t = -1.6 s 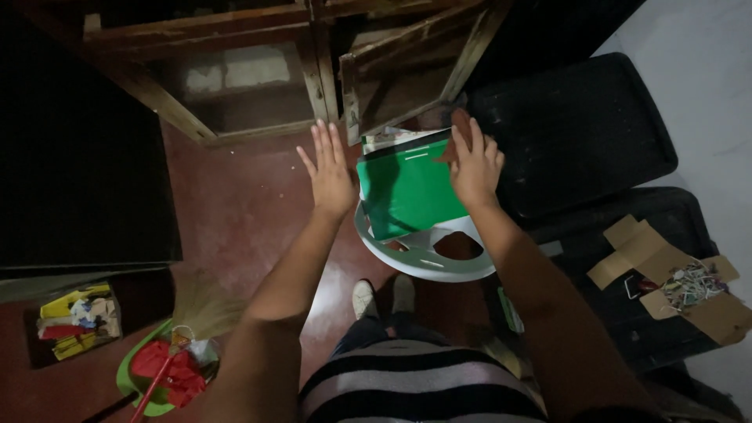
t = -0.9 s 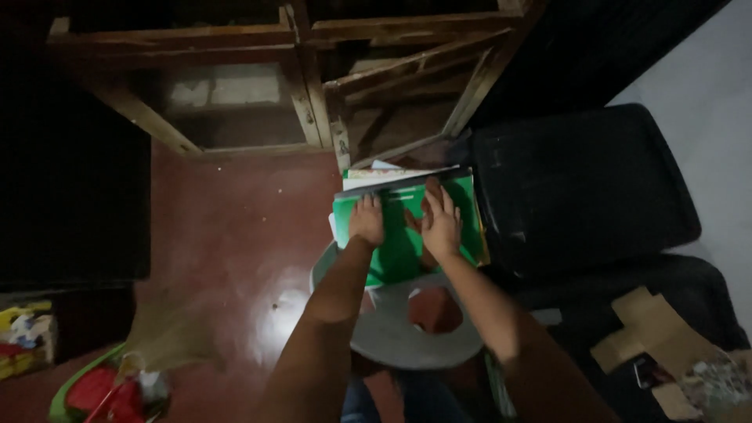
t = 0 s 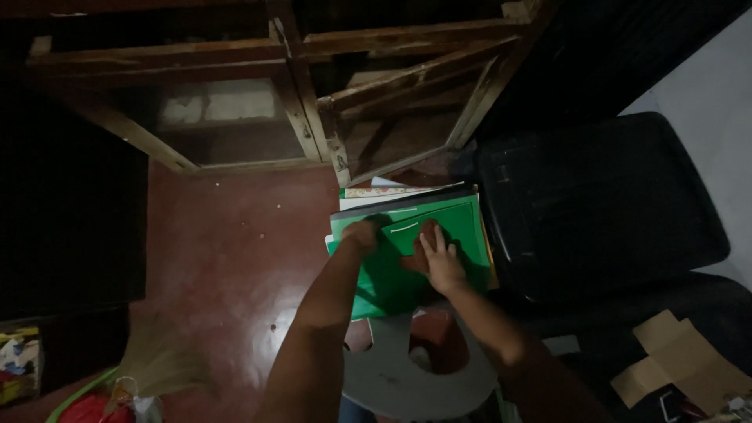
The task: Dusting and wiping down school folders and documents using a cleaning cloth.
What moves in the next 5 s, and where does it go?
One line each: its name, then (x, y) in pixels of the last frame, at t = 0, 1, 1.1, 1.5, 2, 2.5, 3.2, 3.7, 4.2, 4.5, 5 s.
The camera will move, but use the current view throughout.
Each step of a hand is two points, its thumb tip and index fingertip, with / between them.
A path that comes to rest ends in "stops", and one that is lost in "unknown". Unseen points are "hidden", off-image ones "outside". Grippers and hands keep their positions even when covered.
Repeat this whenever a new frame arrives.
brown cleaning cloth: (424, 247) (406, 249) (404, 261) (392, 300) (385, 307) (341, 299) (248, 354) (213, 345) (262, 339) (298, 250) (326, 302)
green folder with floral cover: (414, 258) (327, 263) (326, 279) (318, 318) (309, 331) (305, 335) (318, 341) (322, 333) (243, 317) (245, 318) (220, 291)
left hand: (371, 237)/(371, 236) (323, 306)/(307, 281) (323, 322)/(308, 293) (313, 377)/(299, 333) (293, 335)/(275, 313) (293, 342)/(276, 316) (297, 349)/(280, 323) (288, 341)/(276, 323) (245, 337)/(225, 321) (245, 334)/(219, 313) (231, 308)/(204, 295)
right hand: (428, 273)/(424, 236) (407, 250)/(433, 214) (404, 257)/(414, 233) (401, 295)/(388, 284) (380, 316)/(391, 288) (321, 325)/(359, 267) (272, 383)/(233, 374) (244, 361)/(188, 363) (295, 373)/(245, 353) (309, 278)/(296, 237) (337, 323)/(326, 296)

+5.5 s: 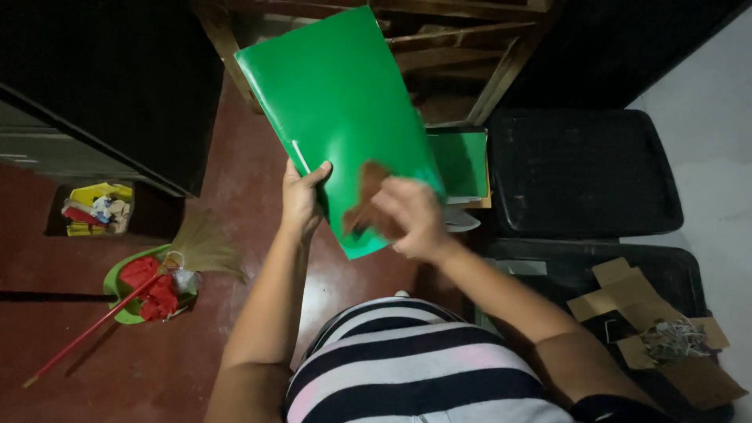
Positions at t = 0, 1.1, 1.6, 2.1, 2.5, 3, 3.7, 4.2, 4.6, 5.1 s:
brown cleaning cloth: (371, 202) (355, 221) (371, 194) (399, 148) (447, 139) (497, 125) (511, 118) (359, 82) (356, 178) (363, 170)
green folder with floral cover: (343, 132) (355, 133) (366, 130) (380, 123) (396, 148) (408, 137) (391, 155) (413, 197) (385, 153) (368, 124)
left hand: (327, 164)/(308, 152) (344, 161)/(323, 146) (361, 171)/(348, 147) (370, 178)/(373, 153) (402, 209)/(391, 164) (354, 172)/(343, 156) (348, 179)/(339, 168) (363, 205)/(363, 189) (345, 189)/(335, 168) (345, 154)/(328, 140)
right hand: (381, 239)/(380, 193) (372, 245)/(353, 219) (372, 218)/(365, 189) (359, 163)/(390, 125) (417, 148)/(430, 136) (463, 149)/(464, 107) (489, 116)/(530, 99) (368, 95)/(347, 80) (364, 212)/(344, 182) (364, 178)/(370, 158)

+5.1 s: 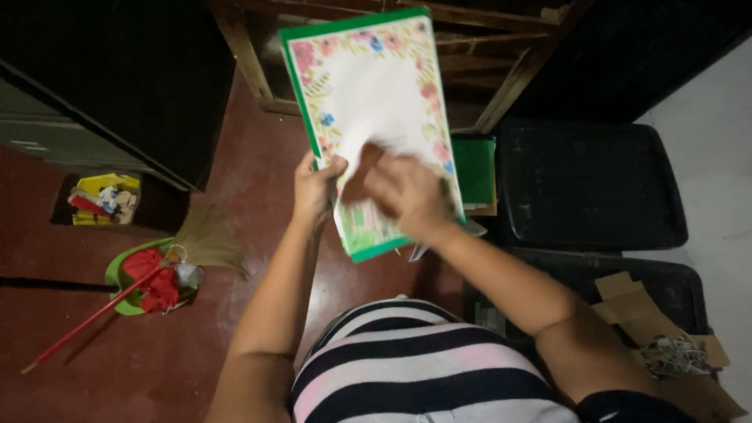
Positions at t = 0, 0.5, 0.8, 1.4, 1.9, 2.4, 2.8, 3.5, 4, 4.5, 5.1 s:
brown cleaning cloth: (369, 176) (356, 221) (430, 155) (410, 108) (444, 89) (394, 124) (402, 175) (491, 164) (515, 122) (402, 130) (396, 102)
green folder with floral cover: (375, 132) (361, 104) (335, 114) (390, 144) (400, 191) (350, 213) (332, 153) (407, 114) (384, 127) (395, 151) (387, 153)
left hand: (351, 160)/(334, 146) (330, 142)/(314, 134) (316, 147)/(300, 137) (360, 174)/(342, 158) (367, 203)/(371, 180) (358, 194)/(369, 182) (374, 159)/(375, 159) (363, 174)/(355, 163) (363, 191)/(351, 180) (365, 208)/(358, 196) (362, 210)/(352, 196)
right hand: (370, 184)/(376, 164) (366, 252)/(350, 227) (432, 164)/(433, 143) (402, 131)/(416, 103) (439, 113)/(459, 77) (401, 141)/(386, 120) (402, 195)/(400, 170) (452, 167)/(473, 157) (493, 126)/(530, 109) (388, 148)/(394, 107) (397, 136)/(392, 86)

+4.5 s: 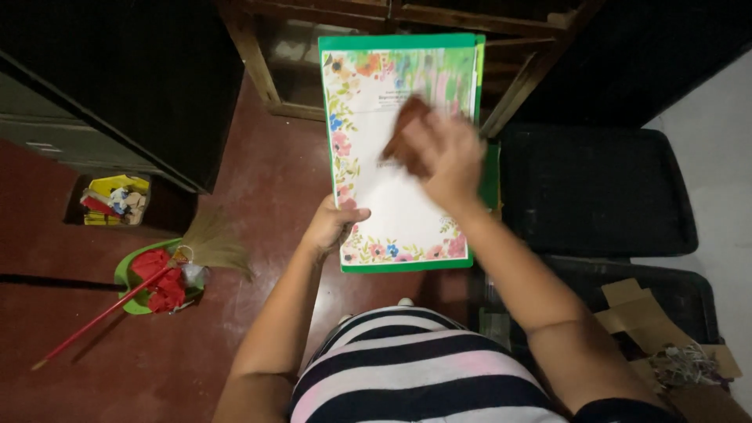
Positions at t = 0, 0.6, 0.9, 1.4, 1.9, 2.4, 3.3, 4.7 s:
brown cleaning cloth: (410, 135) (404, 104) (380, 189) (395, 169) (398, 184) (439, 205) (486, 143) outside
green folder with floral cover: (402, 155) (396, 157) (381, 145) (388, 149) (382, 152) (362, 135) (464, 42) outside
left hand: (370, 213)/(363, 199) (366, 214)/(357, 200) (358, 207)/(349, 192) (364, 211)/(356, 195) (363, 205)/(348, 199) (350, 195)/(337, 177) (398, 159)/(386, 124) outside
right hand: (395, 153)/(403, 112) (404, 139)/(400, 88) (395, 200)/(373, 169) (402, 158)/(414, 139) (408, 207)/(414, 160) (427, 219)/(438, 187) (478, 152)/(495, 132) outside

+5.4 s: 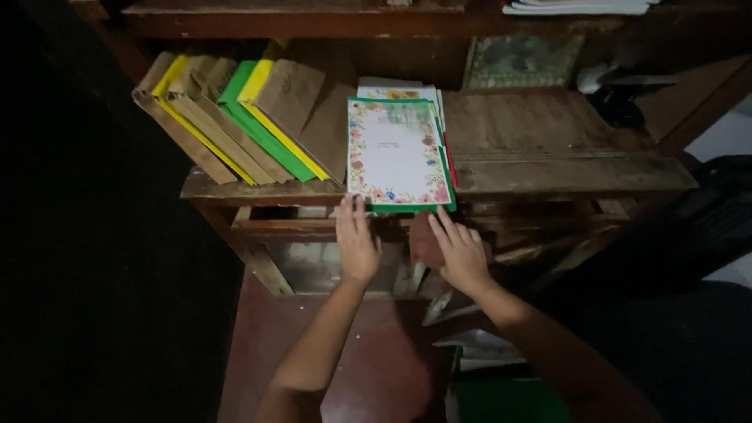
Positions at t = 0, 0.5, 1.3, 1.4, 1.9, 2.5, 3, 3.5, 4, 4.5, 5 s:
brown cleaning cloth: (427, 241) (428, 224) (423, 203) (423, 202) (424, 211) (431, 219) (451, 256) (470, 337) (483, 360) (503, 378) (511, 377)
green folder with floral cover: (397, 154) (391, 137) (393, 117) (394, 116) (397, 116) (384, 121) (384, 121) (384, 121) (384, 121) hidden hidden
left hand: (375, 237)/(359, 196) (370, 229)/(372, 191) (374, 200)/(373, 167) (374, 199)/(373, 166) (385, 204)/(374, 166) (397, 205)/(381, 172) (407, 258)/(388, 225) (435, 343)/(413, 307) (444, 362)/(423, 323) (461, 368)/(439, 331) (430, 365)/(428, 330)
right hand: (450, 262)/(431, 216) (429, 223)/(416, 191) (416, 192)/(410, 168) (416, 191)/(411, 167) (420, 197)/(413, 166) (429, 229)/(418, 182) (447, 261)/(444, 213) (473, 347)/(464, 296) (486, 376)/(484, 326) (504, 385)/(497, 339) (505, 378)/(491, 343)

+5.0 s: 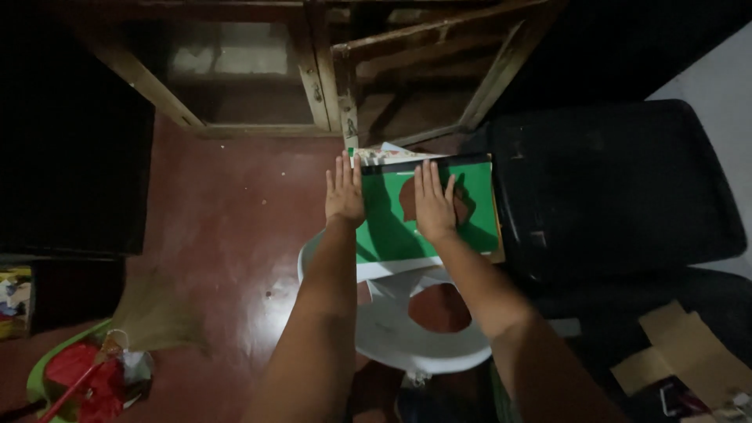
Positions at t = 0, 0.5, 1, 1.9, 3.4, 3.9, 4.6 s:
brown cleaning cloth: (432, 200) (429, 202) (430, 204) (432, 212) (448, 257) (427, 356) (437, 351)
green folder with dark spine: (423, 210) (423, 210) (423, 210) (422, 213) (370, 205) (347, 332) (355, 328)
left hand: (355, 193)/(354, 157) (377, 200)/(382, 168) (392, 205)/(380, 174) (386, 194)/(377, 172) (345, 282)/(325, 247) (326, 376)/(311, 351) (330, 357)/(314, 339)
right hand: (427, 202)/(418, 168) (411, 225)/(405, 181) (401, 214)/(405, 183) (404, 224)/(407, 191) (433, 235)/(434, 230) (399, 343)/(406, 327) (422, 324)/(445, 302)

